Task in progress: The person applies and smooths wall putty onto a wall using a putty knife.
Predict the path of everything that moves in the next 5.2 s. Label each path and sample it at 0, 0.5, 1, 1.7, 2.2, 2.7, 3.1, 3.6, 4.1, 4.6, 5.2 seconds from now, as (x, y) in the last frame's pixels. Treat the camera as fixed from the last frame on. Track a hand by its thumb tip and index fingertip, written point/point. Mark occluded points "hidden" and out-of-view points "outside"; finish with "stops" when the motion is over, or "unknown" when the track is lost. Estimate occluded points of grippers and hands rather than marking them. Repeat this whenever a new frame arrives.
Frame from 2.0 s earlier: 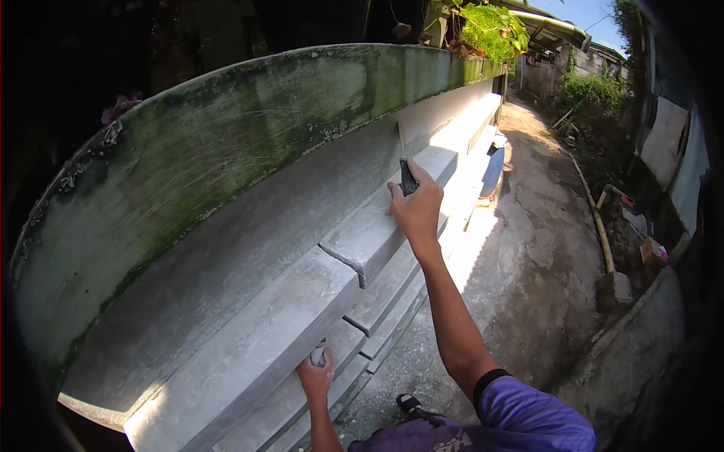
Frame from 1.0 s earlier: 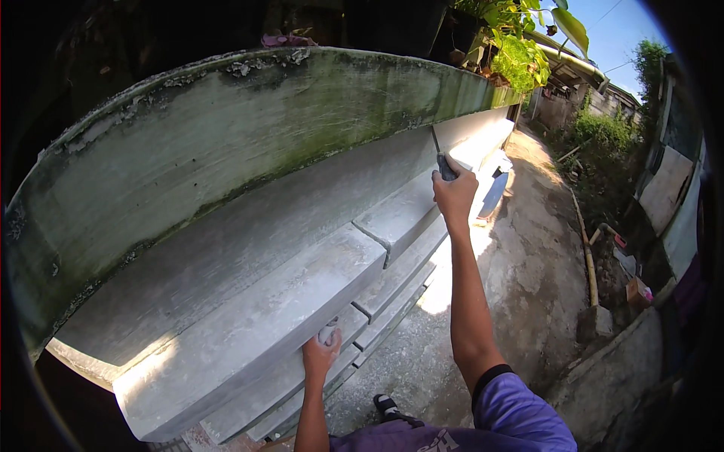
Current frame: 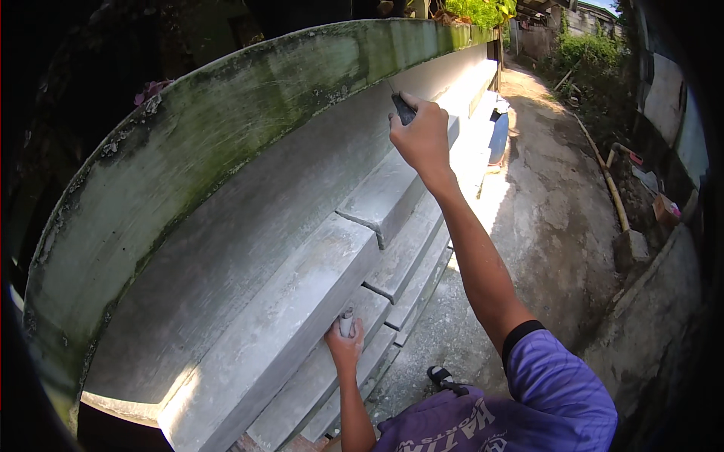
putty knife with black handle: (397, 99) (395, 97) (392, 98) (400, 118) (414, 122) (412, 127) (414, 124) (417, 123) (411, 128) stops
rolled gray sandpaper: (346, 323) (344, 324) (341, 325) (348, 323) (348, 323) (346, 326) (340, 330) (334, 335) (326, 343) (318, 347) (324, 345)
left hand: (356, 318)/(346, 323) (356, 320)/(349, 324) (353, 320)/(345, 323) (356, 319)/(347, 324) (360, 320)/(351, 325) (356, 323)/(346, 326) (350, 324)/(342, 327) (345, 329)/(335, 331) (337, 334)/(330, 337) (328, 341)/(321, 343) (335, 338)/(329, 341)
right hand: (399, 115)/(401, 101) (391, 110)/(397, 104) (390, 110)/(395, 112) (401, 133)/(405, 130) (414, 136)/(416, 131) (414, 141)/(416, 136) (415, 136)/(419, 131) (421, 136)/(423, 126) (412, 147)/(416, 128) (407, 150)/(413, 130) (408, 144)/(412, 127)

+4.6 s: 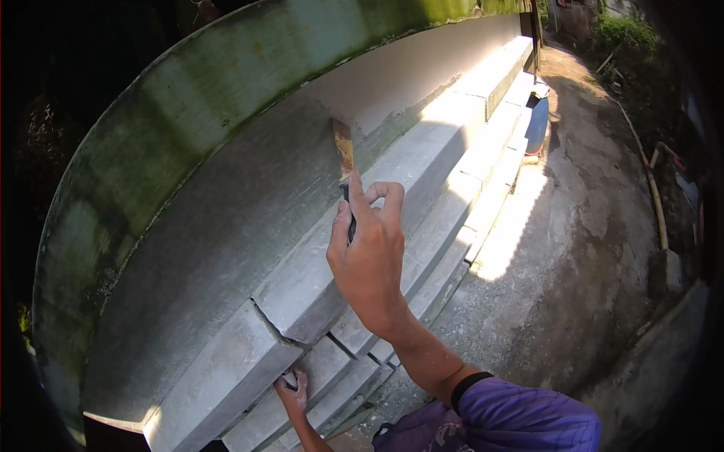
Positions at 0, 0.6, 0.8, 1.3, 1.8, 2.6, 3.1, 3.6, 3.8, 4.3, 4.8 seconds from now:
putty knife with black handle: (346, 180) (349, 178) (342, 188) (343, 186) (435, 319) (448, 417) (462, 391) (501, 371) (523, 369) (526, 365) (513, 357)
rolled gray sandpaper: (291, 380) (293, 381) (295, 378) (300, 376) (316, 370) (355, 425) (354, 317) (423, 201) (449, 170) (528, 276) (478, 227)
left hand: (300, 375)/(294, 376) (305, 376)/(299, 377) (307, 374)/(301, 374) (310, 371)/(305, 372) (324, 369)/(318, 370) (364, 421)/(361, 413) (341, 341)/(296, 282) (418, 231)/(374, 183) (440, 189)/(402, 150) (513, 286)/(524, 264) (460, 246)/(439, 182)
right hand: (344, 215)/(357, 180) (346, 207)/(356, 175) (346, 211)/(356, 179) (348, 202)/(356, 177) (416, 347)/(437, 327) (448, 428)/(445, 427) (464, 402)/(462, 402) (499, 382)/(498, 380) (522, 380)/(520, 378) (523, 376)/(522, 375) (512, 367)/(510, 365)

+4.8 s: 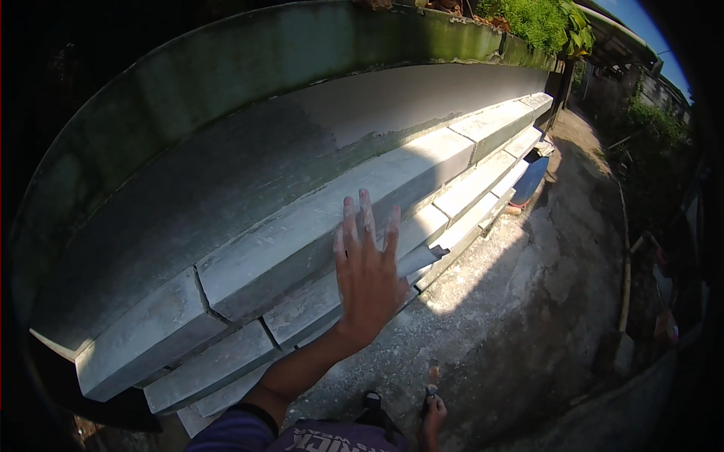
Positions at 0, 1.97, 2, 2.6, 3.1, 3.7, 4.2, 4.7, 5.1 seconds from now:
putty knife with black handle: (432, 389) (371, 240) (365, 231) (295, 174) (299, 171) (287, 167) (276, 161) (289, 152) (267, 165)
rolled gray sandpaper: (419, 260) (261, 413) (262, 414) (255, 423) (221, 387) (208, 374) (207, 373) (204, 375) (202, 378)
left hand: (398, 272)/(392, 208) (265, 415)/(258, 409) (265, 416)/(259, 410) (255, 414)/(249, 406) (230, 377)/(235, 382) (218, 365)/(226, 368) (217, 366)/(224, 368) (214, 367)/(220, 368) (211, 367)/(217, 369)
right hand: (429, 398)/(428, 396) (371, 274)/(385, 243) (365, 260)/(377, 228) (291, 202)/(308, 174) (294, 195)/(304, 184) (274, 189)/(298, 170) (266, 190)/(285, 177) (281, 187)/(300, 164) (260, 201)/(281, 165)

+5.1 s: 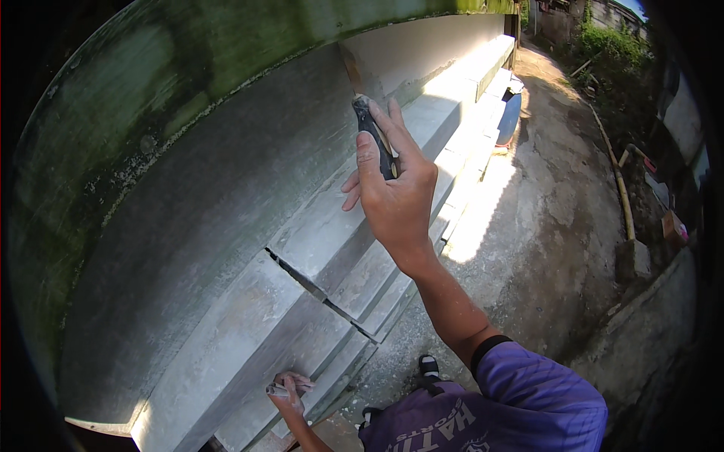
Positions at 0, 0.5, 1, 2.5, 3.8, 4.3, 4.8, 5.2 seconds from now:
putty knife with black handle: (361, 104) (362, 98) (357, 93) (365, 93) (372, 105) (376, 106) (368, 100) (352, 127)
right hand: (363, 138)/(370, 105) (363, 133)/(375, 97) (353, 130)/(369, 93) (335, 119)/(365, 85) (356, 134)/(358, 129) (371, 128)/(394, 98) (338, 118)/(355, 92) (328, 164)/(346, 138)

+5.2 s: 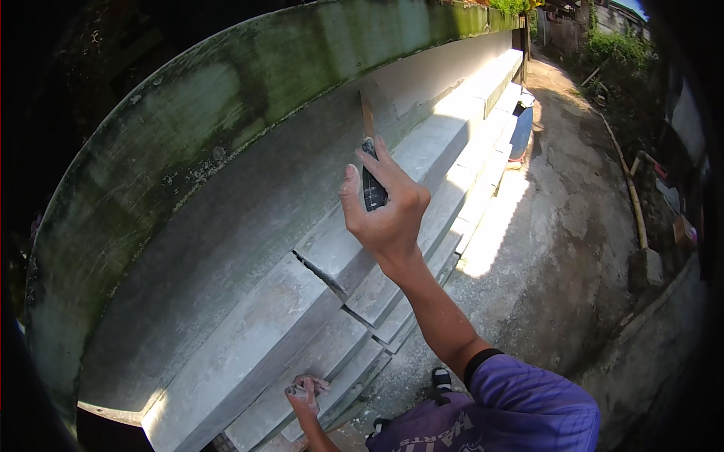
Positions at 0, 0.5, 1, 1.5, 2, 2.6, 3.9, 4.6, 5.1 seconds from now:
putty knife with black handle: (369, 145) (379, 130) (394, 131) (391, 136) (381, 149) (386, 130) (406, 158) (400, 142) (402, 137)
right hand: (349, 176)/(364, 154) (354, 157)/(369, 139) (378, 153)/(387, 143) (387, 164)/(393, 148) (379, 173)/(381, 157) (379, 162)/(385, 149) (409, 179)/(414, 157) (399, 166)/(407, 140) (397, 163)/(405, 137)

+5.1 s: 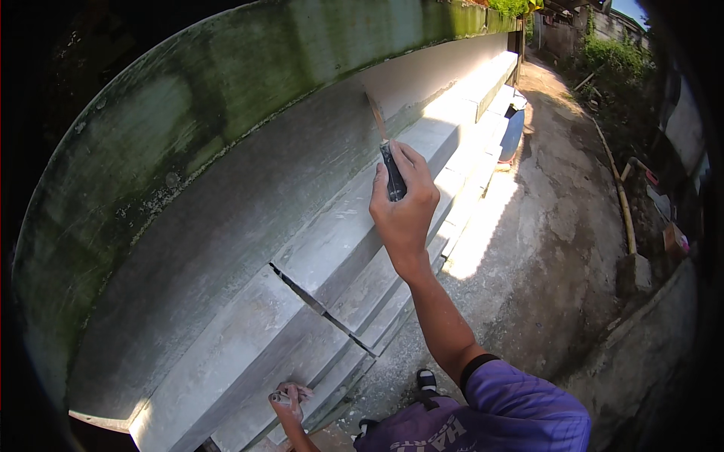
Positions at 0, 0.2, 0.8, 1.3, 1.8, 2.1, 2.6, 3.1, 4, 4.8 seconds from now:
putty knife with black handle: (386, 146) (374, 161) (417, 299) (441, 306) (439, 302) (452, 316) (463, 378) (452, 312) (383, 136) (382, 135)
rolled gray sandpaper: (279, 398) (279, 401) (283, 397) (366, 380) (379, 341) (436, 295) (386, 430) (373, 432) (336, 373) (333, 373)
left hand: (291, 384)/(296, 388) (291, 385)/(297, 390) (295, 383)/(302, 387) (371, 363)/(371, 343) (371, 324)/(363, 298) (426, 307)/(426, 273) (396, 430)/(387, 421) (373, 432)/(373, 424) (337, 368)/(312, 352) (338, 367)/(313, 351)
right hand: (380, 173)/(389, 145) (375, 180)/(384, 152) (412, 323)/(425, 305) (448, 320)/(453, 306) (442, 317)/(446, 302) (455, 329)/(459, 317) (460, 377)/(463, 384) (462, 326)/(462, 316) (389, 159)/(388, 128) (386, 158)/(386, 125)

